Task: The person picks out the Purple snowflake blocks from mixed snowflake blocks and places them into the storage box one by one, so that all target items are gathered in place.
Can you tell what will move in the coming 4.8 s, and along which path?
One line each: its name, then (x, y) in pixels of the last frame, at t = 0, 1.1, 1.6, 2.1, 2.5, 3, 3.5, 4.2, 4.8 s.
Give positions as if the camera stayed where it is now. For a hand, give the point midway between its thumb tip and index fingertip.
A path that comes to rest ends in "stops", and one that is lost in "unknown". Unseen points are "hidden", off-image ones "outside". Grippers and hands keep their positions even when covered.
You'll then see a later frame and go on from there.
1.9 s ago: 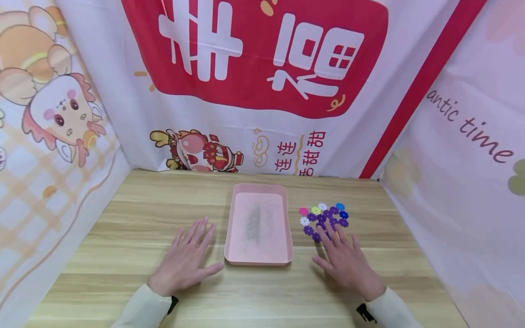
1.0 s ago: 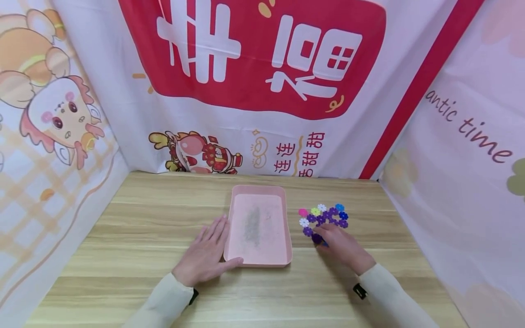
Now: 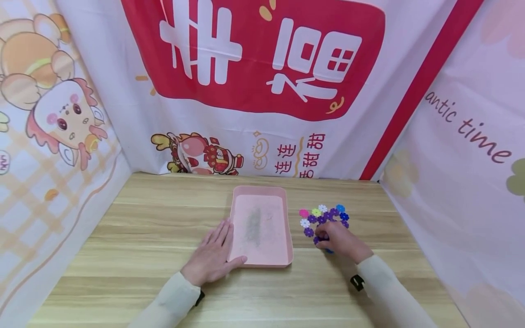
purple snowflake block: (317, 240) (311, 230) (292, 223) (270, 225) (250, 237) (243, 249) stops
right hand: (311, 240) (312, 229) (290, 221) (268, 221) (247, 231) (240, 243) (238, 244) (273, 226) (307, 233)

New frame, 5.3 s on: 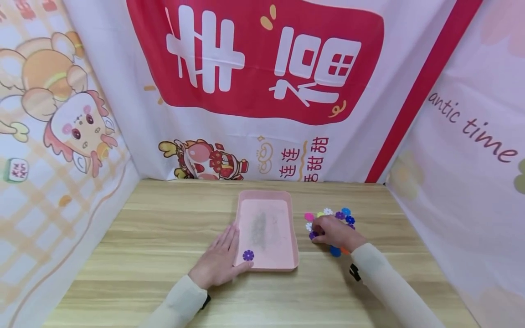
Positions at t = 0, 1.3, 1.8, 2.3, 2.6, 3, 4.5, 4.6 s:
purple snowflake block: (313, 235) (302, 222) (269, 221) (252, 229) (250, 236) (250, 239) stops
right hand: (307, 236) (298, 222) (267, 220) (250, 227) (248, 232) (248, 235) (307, 218) (312, 219)

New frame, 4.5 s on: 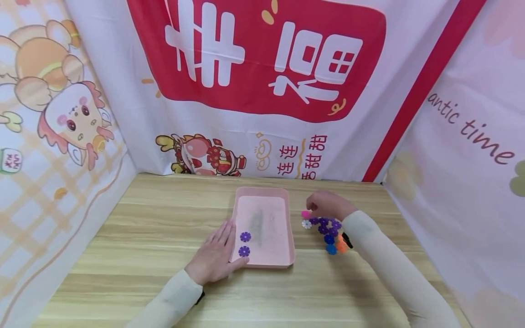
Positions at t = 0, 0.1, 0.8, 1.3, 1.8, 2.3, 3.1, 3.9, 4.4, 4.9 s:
purple snowflake block: (314, 220) (314, 220) (313, 219) (312, 219) (311, 219) (315, 219) (305, 203) (254, 212) (249, 221) (246, 224)
right hand: (304, 215) (309, 217) (306, 220) (306, 220) (306, 220) (310, 218) (302, 202) (252, 209) (246, 217) (244, 220)

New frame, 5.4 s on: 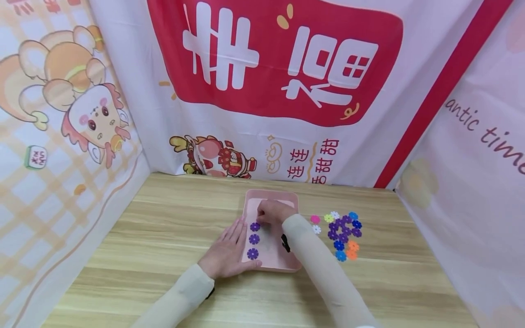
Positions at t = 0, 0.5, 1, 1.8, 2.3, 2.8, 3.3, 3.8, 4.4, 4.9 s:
right hand: (254, 221) (269, 218) (295, 214) (332, 225) (330, 227) (329, 227) (327, 227) (327, 229) (329, 228) (331, 222)

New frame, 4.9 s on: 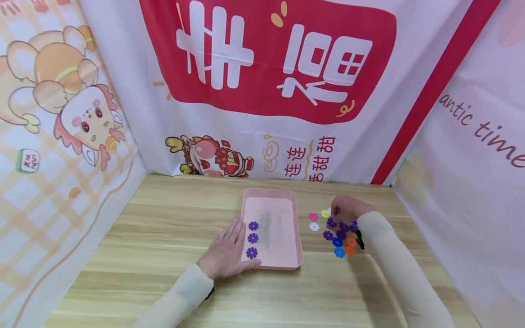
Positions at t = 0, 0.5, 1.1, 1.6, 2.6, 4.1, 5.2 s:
purple snowflake block: (331, 222) (313, 208) (273, 204) (257, 209) (255, 216) stops
right hand: (329, 220) (311, 205) (270, 201) (255, 205) (253, 210) (319, 228) (323, 234)

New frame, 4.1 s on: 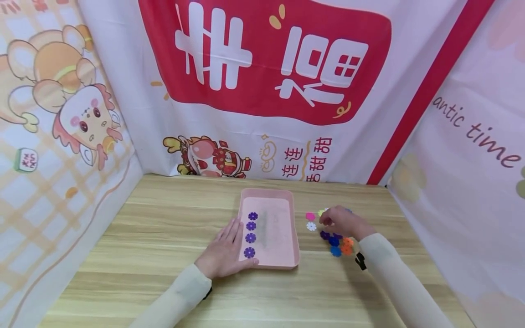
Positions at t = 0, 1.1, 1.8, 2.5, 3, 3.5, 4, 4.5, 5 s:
purple snowflake block: (325, 235) (325, 234) (319, 215) (277, 202) (261, 202) (255, 205) stops
right hand: (316, 227) (320, 234) (318, 213) (275, 200) (261, 200) (257, 202) (254, 204) (270, 199) (310, 207)

